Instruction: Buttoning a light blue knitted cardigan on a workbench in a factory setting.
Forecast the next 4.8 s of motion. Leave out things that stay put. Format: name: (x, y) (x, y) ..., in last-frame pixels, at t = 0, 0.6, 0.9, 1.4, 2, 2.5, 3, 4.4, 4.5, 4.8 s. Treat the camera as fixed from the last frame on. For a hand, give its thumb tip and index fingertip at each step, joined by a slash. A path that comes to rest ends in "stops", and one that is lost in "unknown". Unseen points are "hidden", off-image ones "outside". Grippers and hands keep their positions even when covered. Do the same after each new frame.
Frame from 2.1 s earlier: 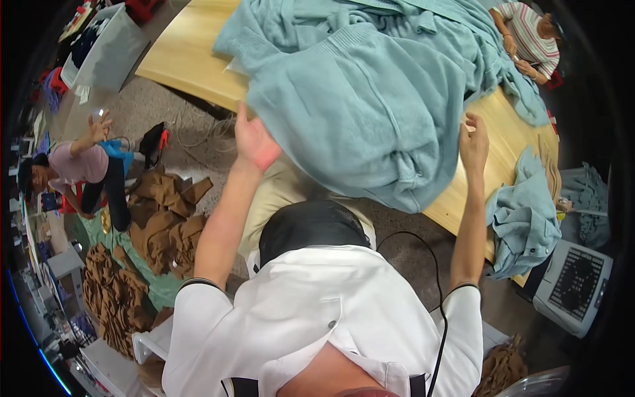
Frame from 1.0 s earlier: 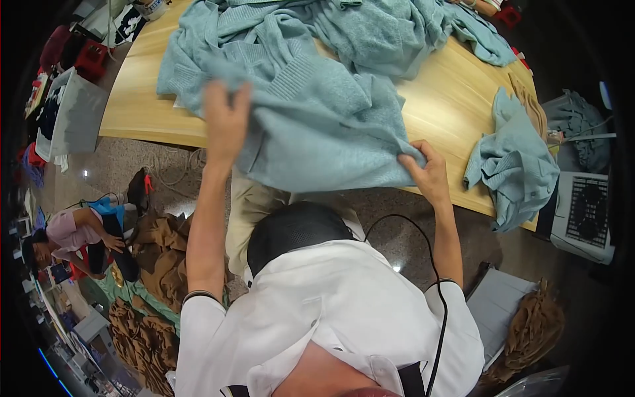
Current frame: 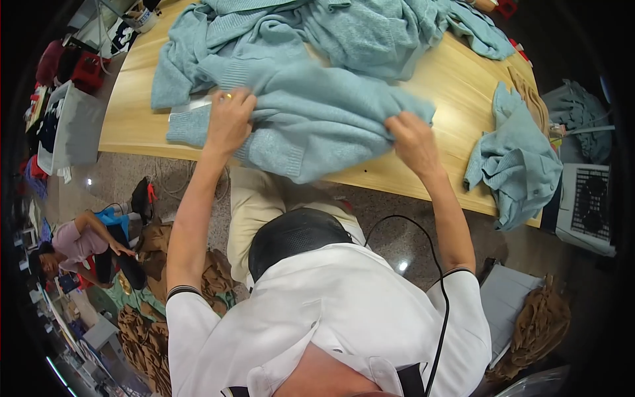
light blue knitted cardigan: (313, 119) (324, 124) (323, 123) (324, 140) (328, 147) (330, 136) (346, 133) (326, 119) (327, 119) (319, 112)
left hand: (246, 112)/(249, 101) (297, 137)/(302, 117) (295, 135)/(299, 125) (334, 107)/(343, 89) (290, 113)/(297, 108) (324, 173)/(325, 144) (323, 161)/(321, 143) (308, 81)/(311, 63) (314, 79)/(317, 63) (233, 44)/(241, 34)
right hand: (401, 132)/(396, 126) (366, 108)/(385, 101) (362, 116)/(373, 109) (386, 130)/(396, 124) (412, 152)/(418, 157) (393, 137)/(397, 126) (445, 102)/(441, 106) (379, 126)/(391, 91) (364, 128)/(375, 87) (434, 99)/(432, 89)

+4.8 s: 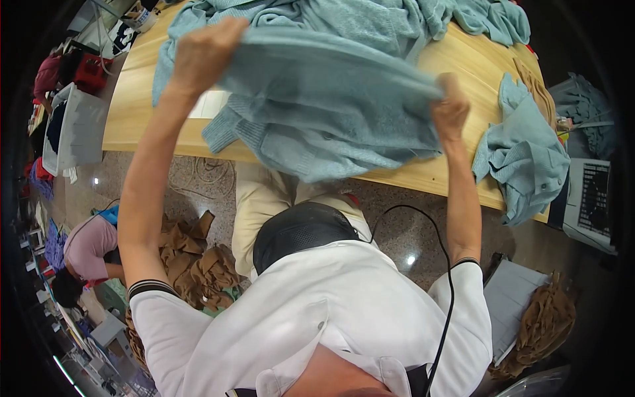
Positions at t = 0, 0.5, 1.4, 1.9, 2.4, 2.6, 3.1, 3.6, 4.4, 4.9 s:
light blue knitted cardigan: (322, 104) (327, 115) (328, 103) (325, 105) (329, 94) (333, 95) (336, 92) (330, 93) (334, 97) (330, 103)
left hand: (233, 38)/(240, 27) (263, 128)/(275, 110) (275, 115)/(274, 98) (247, 124)/(251, 105) (247, 116)/(247, 106) (255, 86)/(248, 82) (270, 112)/(268, 103) (250, 112)/(250, 103) (277, 128)/(284, 113) (271, 130)/(276, 121)
right hand: (440, 90)/(438, 80) (380, 146)/(394, 115) (367, 150)/(378, 125) (391, 133)/(385, 116) (313, 135)/(308, 127) (297, 152)/(295, 144) (304, 121)/(307, 114) (291, 133)/(285, 124) (290, 127)/(290, 121) (284, 150)/(274, 146)

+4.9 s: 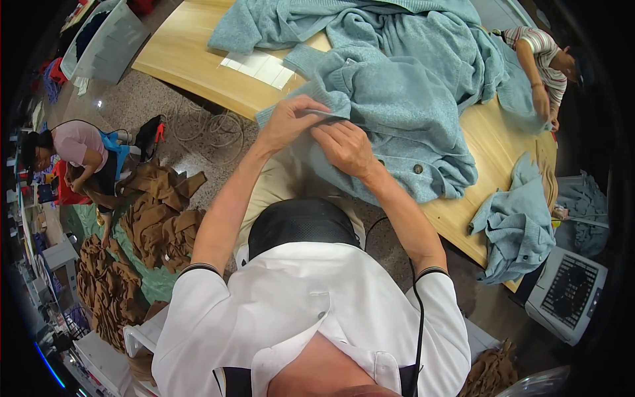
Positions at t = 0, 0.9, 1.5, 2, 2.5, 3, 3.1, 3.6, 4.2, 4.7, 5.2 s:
left hand: (319, 117)/(326, 111) (311, 125)/(318, 119) (312, 124)/(313, 119) (313, 122)/(317, 117) (311, 128)/(315, 122) (311, 137)/(313, 125) (311, 138)/(313, 127) (314, 137)/(313, 124) (315, 136)/(305, 124) (312, 129)/(308, 120) (294, 123)/(292, 120)
right hand: (323, 142)/(316, 134) (326, 131)/(326, 126) (323, 133)/(324, 128) (322, 135)/(324, 130) (324, 132)/(327, 127) (322, 138)/(320, 131) (321, 140)/(320, 133) (326, 137)/(320, 130) (328, 132)/(323, 129) (327, 127)/(325, 124) (341, 123)/(342, 115)

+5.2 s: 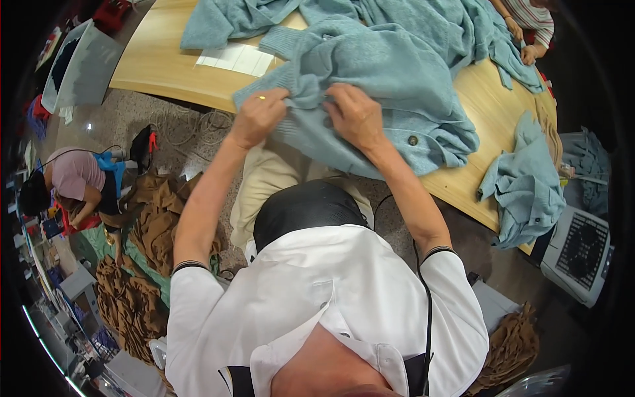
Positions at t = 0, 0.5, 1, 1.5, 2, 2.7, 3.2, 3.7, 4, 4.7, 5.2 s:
light blue knitted cardigan: (377, 91) (363, 92) (366, 91) (369, 90) (369, 87) (368, 87) (370, 89) (369, 91) (368, 91) (368, 92) (364, 94)
left hand: (282, 108)/(280, 106) (258, 108)/(259, 107) (307, 120)/(315, 105) (310, 105)/(315, 96) (317, 104)/(314, 101) (319, 106)/(316, 106) (320, 122)/(317, 112) (316, 121)/(315, 111) (315, 119)/(315, 112) (308, 116)/(312, 112) (307, 129)/(309, 120)
right hand: (331, 102)/(331, 93) (364, 93)/(365, 88) (383, 112)/(387, 105) (328, 133)/(321, 124) (324, 122)/(319, 115) (331, 117)/(327, 111) (332, 123)/(330, 117) (329, 119)/(333, 120) (331, 118)/(330, 118) (329, 121)/(330, 122) (363, 135)/(363, 132)

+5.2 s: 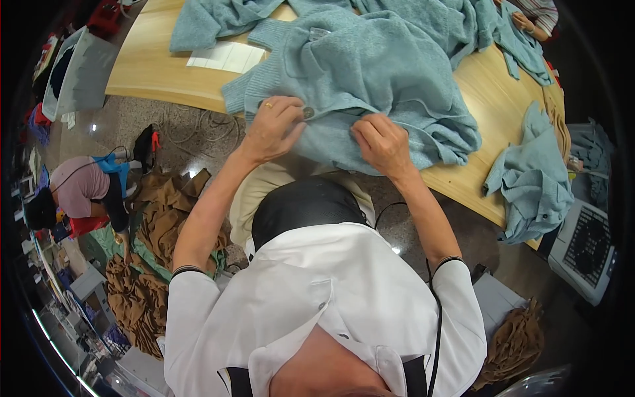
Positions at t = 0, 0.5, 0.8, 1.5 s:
light blue knitted cardigan: (357, 87) (371, 83) (374, 86) (371, 91)
left hand: (301, 126)/(301, 118) (353, 101)/(361, 83) (357, 108)/(360, 101) (357, 107)/(354, 111)

